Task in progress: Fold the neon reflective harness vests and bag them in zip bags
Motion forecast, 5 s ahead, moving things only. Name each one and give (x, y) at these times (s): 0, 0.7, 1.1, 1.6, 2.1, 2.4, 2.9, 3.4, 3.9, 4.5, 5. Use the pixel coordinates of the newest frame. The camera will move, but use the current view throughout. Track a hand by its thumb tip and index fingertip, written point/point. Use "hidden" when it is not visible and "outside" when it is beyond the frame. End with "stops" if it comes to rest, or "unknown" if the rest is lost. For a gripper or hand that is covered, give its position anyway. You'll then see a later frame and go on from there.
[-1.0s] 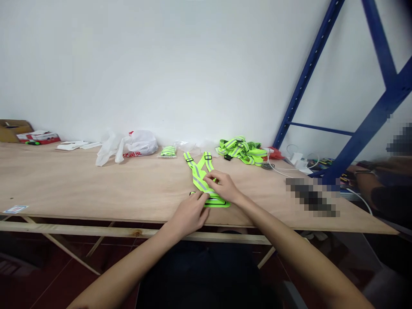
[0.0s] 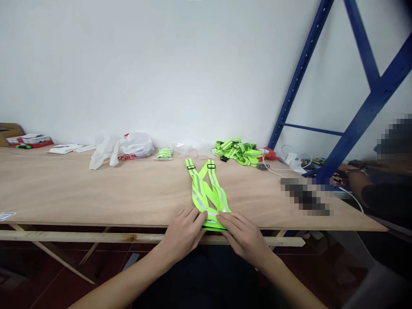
neon reflective harness vest: (209, 197) (211, 190) (209, 189) (208, 189) (208, 193) (208, 192) (209, 200) (210, 194) (208, 191) (210, 202) (210, 203)
left hand: (202, 225)/(207, 216) (209, 192)/(203, 199) (207, 194)/(204, 191) (206, 195)/(208, 193) (202, 204)/(206, 194) (206, 210)/(207, 210) (205, 227)/(210, 215) (207, 201)/(205, 206) (204, 191)/(202, 190) (210, 227)/(204, 216) (207, 227)/(204, 216)
right hand: (225, 227)/(212, 217) (215, 194)/(216, 196) (217, 196)/(217, 192) (215, 203)/(212, 194) (215, 216)/(209, 199) (216, 219)/(210, 202) (223, 228)/(215, 214) (220, 203)/(217, 199) (219, 195)/(216, 187) (218, 229)/(216, 206) (218, 230)/(215, 206)

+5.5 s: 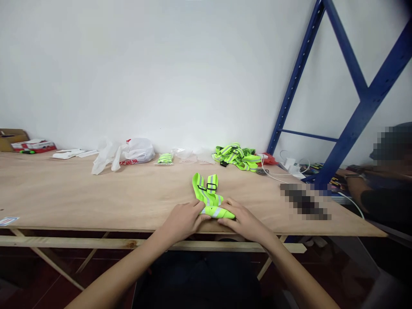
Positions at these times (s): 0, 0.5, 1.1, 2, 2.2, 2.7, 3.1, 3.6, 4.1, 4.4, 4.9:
left hand: (207, 215)/(203, 213) (209, 192)/(202, 192) (214, 230)/(206, 216) (206, 193)/(198, 199) (204, 193)/(197, 187) (209, 197)/(203, 200) (210, 212)/(210, 199) (210, 211)/(212, 201) (207, 181)/(203, 188) (192, 168)/(190, 166) (190, 168)/(188, 165)
right hand: (218, 219)/(215, 212) (214, 194)/(216, 193) (214, 228)/(213, 209) (211, 197)/(216, 201) (212, 194)/(217, 189) (214, 195)/(220, 200) (216, 195)/(216, 201) (207, 216)/(208, 188) (208, 209)/(204, 192) stops

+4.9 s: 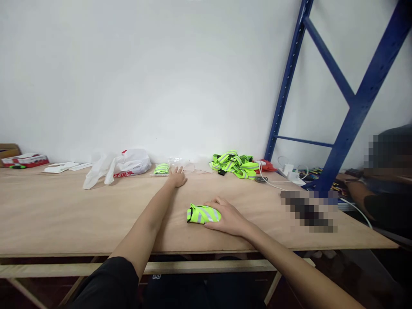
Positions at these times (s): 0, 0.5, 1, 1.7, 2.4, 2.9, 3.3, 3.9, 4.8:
neon reflective harness vest: (204, 215) (203, 217) (204, 215) (233, 220) (235, 216) (235, 217) (235, 218) (228, 223) (220, 222)
clear zip bag: (181, 167) (180, 167) (182, 172) (201, 205) (195, 209) (187, 213) (192, 213) (200, 219) (199, 219)
left hand: (187, 178)/(185, 175) (185, 176)/(184, 174) (183, 180)/(182, 174) (199, 220)/(211, 188) (208, 229)/(217, 194) (203, 235)/(214, 198) (215, 236)/(223, 198) (225, 242)/(230, 205) (217, 246)/(229, 206)
right hand: (206, 226)/(202, 205) (206, 227)/(203, 206) (206, 226)/(203, 205) (235, 231)/(230, 212) (236, 226)/(233, 208) (236, 226)/(234, 208) (235, 227)/(233, 208) (233, 233)/(229, 211) (231, 228)/(223, 214)

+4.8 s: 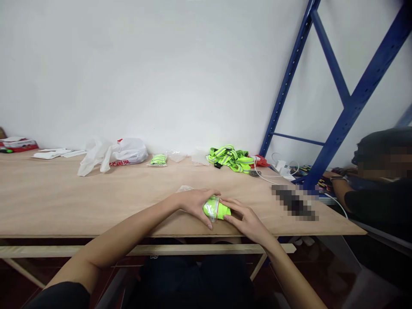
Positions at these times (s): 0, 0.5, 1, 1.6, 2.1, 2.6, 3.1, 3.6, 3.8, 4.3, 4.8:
neon reflective harness vest: (215, 209) (211, 206) (208, 205) (207, 206) (206, 203) (210, 202) (207, 207) (199, 202) (198, 202) (196, 201) (193, 201)
left hand: (211, 231)/(224, 196) (216, 228)/(225, 198) (207, 224)/(217, 198) (213, 229)/(222, 202) (213, 222)/(220, 198) (219, 219)/(225, 197) (212, 234)/(225, 202) (215, 229)/(226, 204) (215, 230)/(225, 204) (220, 208)/(226, 205) (222, 230)/(225, 208)
right hand: (225, 215)/(218, 203) (216, 210)/(221, 201) (217, 209)/(221, 211) (216, 212)/(214, 216) (216, 215)/(213, 210) (218, 214)/(218, 210) (216, 215)/(215, 219) (218, 224)/(212, 222) (215, 224)/(206, 216) (223, 223)/(214, 223) (226, 219)/(217, 214)

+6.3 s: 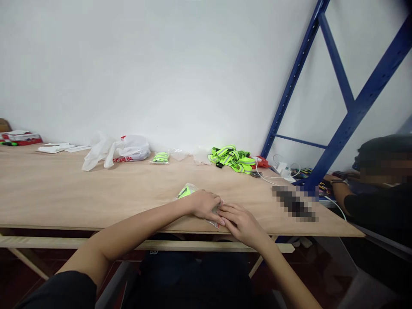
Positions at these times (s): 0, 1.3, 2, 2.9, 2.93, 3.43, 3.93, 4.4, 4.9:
left hand: (226, 227)/(220, 207) (220, 227)/(223, 206) (220, 227)/(222, 205) (220, 227)/(223, 205) (220, 227)/(223, 205) (220, 228)/(222, 208) (218, 222)/(220, 209) (215, 218)/(218, 209) unknown

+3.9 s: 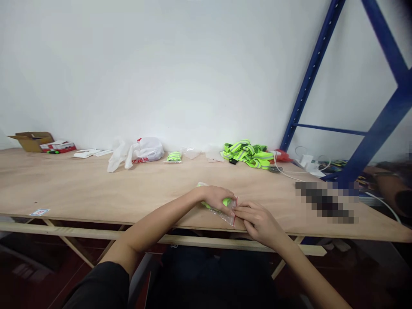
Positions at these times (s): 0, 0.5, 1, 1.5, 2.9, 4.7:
right hand: (245, 216)/(231, 215) (246, 215)/(230, 214) (246, 216)/(229, 213) (247, 214)/(232, 208) (245, 215)/(228, 210) (239, 224)/(229, 225)

